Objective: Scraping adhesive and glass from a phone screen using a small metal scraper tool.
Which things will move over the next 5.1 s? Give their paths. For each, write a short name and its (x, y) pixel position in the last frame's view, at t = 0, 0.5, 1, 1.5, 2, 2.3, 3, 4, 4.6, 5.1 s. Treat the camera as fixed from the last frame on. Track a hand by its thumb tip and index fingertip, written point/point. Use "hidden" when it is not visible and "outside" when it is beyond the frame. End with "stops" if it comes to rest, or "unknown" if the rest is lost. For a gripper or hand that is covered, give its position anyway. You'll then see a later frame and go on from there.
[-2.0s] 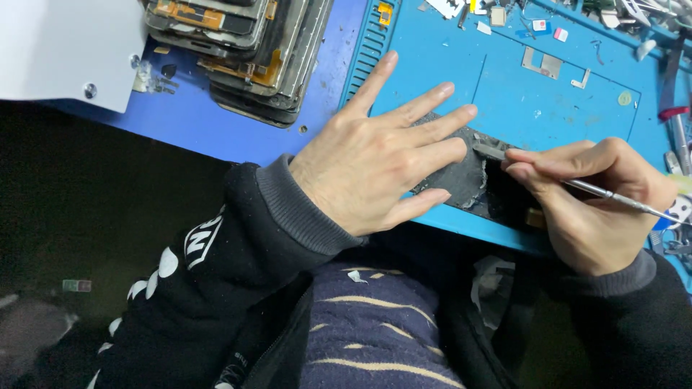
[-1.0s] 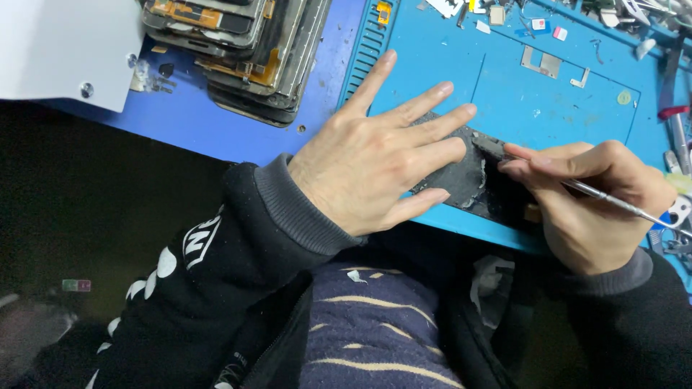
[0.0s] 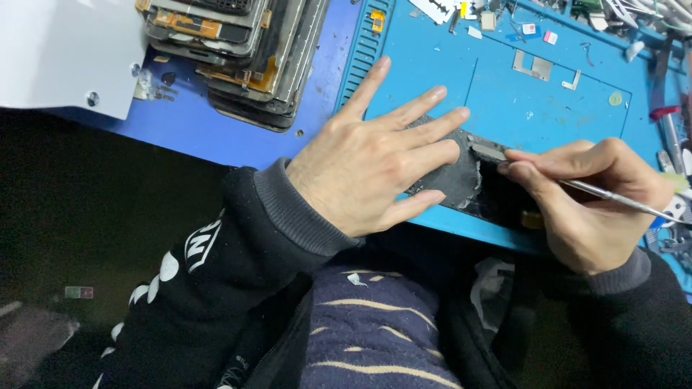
metal scraper tool: (591, 189) (592, 191) (587, 195) (586, 193) (595, 188) (586, 190) (597, 174) (590, 180) (590, 187) (586, 188)
right hand: (527, 164)/(558, 176) (524, 164)/(557, 178) (521, 166)/(548, 178) (520, 164)/(546, 176) (526, 165)/(555, 175) (520, 161)/(546, 170) (538, 158)/(577, 157) (532, 155)/(565, 167) (532, 159)/(568, 172) (527, 160)/(558, 178)

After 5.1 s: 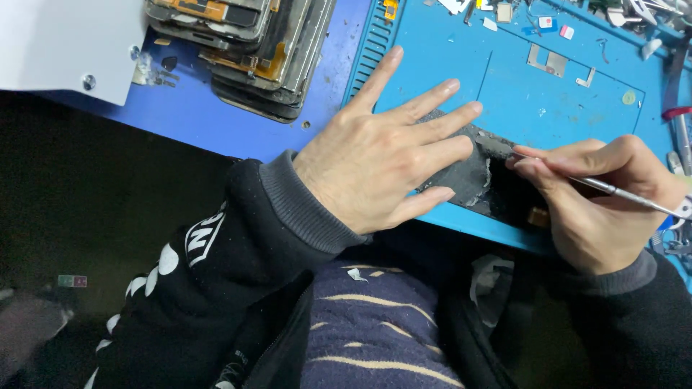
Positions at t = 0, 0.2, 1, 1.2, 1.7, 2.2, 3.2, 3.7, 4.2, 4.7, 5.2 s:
metal scraper tool: (600, 186) (605, 189) (606, 189) (601, 186) (605, 182) (609, 187) (606, 184) (607, 183) (612, 182) (620, 182) (609, 181)
right hand: (540, 157)/(572, 176) (543, 160)/(579, 175) (541, 159)/(575, 174) (537, 159)/(569, 173) (542, 158)/(575, 176) (543, 156)/(579, 173) (539, 157)/(576, 180) (543, 155)/(575, 171) (545, 156)/(580, 173) (559, 150)/(596, 167) (546, 150)/(584, 171)

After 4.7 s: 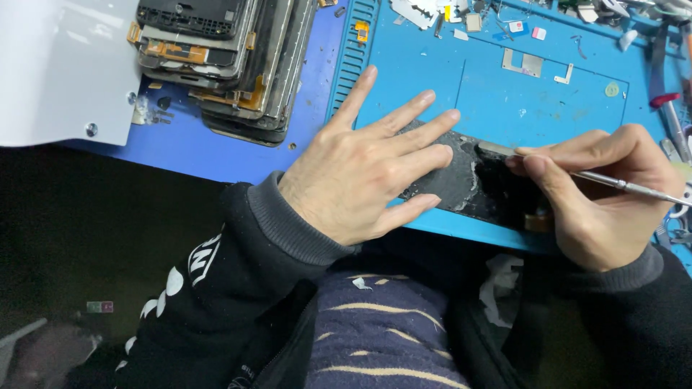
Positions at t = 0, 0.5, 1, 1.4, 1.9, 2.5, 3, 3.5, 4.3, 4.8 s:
metal scraper tool: (600, 179) (589, 179) (585, 183) (576, 186) (579, 184) (586, 183) (587, 189) (583, 187) (578, 188) (582, 195)
right hand: (538, 151)/(575, 166) (525, 152)/(564, 170) (524, 159)/(560, 174) (517, 159)/(551, 173) (518, 157)/(546, 170) (523, 156)/(557, 174) (523, 157)/(557, 178) (521, 157)/(552, 174) (515, 164)/(548, 176) (515, 166)/(547, 182)

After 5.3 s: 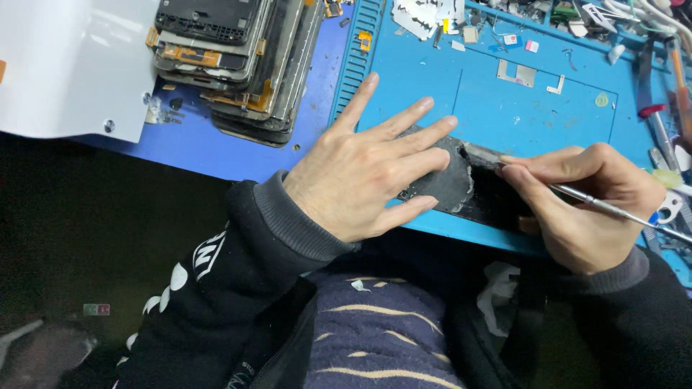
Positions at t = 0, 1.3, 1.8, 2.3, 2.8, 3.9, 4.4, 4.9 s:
left hand: (431, 206)/(433, 163) (436, 204)/(443, 159) (438, 204)/(446, 157) (437, 202)/(444, 157) (435, 203)/(439, 159) (438, 204)/(448, 156) stops
right hand: (515, 169)/(542, 184) (500, 170)/(527, 172) (507, 169)/(535, 176) (514, 164)/(541, 175) (511, 164)/(536, 174) (510, 167)/(527, 171) (505, 169)/(521, 174) (503, 172)/(522, 172)

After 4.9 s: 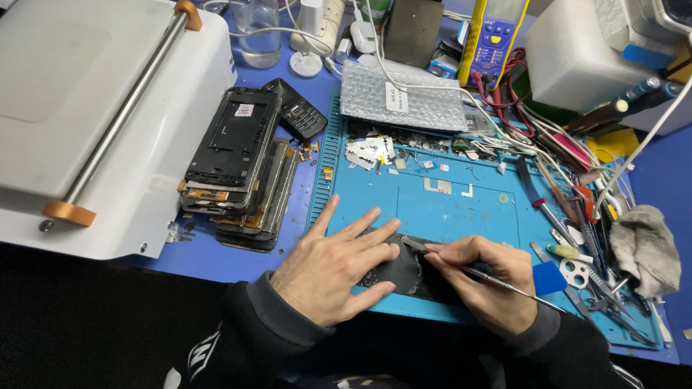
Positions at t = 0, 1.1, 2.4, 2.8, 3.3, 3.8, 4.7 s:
metal scraper tool: (489, 279) (487, 273) (503, 272) (499, 277) (483, 279) (487, 276) (482, 282)
left hand: (389, 290)/(390, 253) (394, 288)/(395, 254) (393, 289)/(393, 252) (392, 291)/(390, 256) (389, 297)/(384, 263) (388, 298)/(384, 264) (387, 301)/(379, 269)
right hand: (435, 261)/(447, 260) (440, 260)/(447, 254) (445, 251)/(456, 251) (448, 255)/(466, 264) (436, 260)/(454, 263) (442, 261)/(461, 265) (437, 263)/(455, 269)

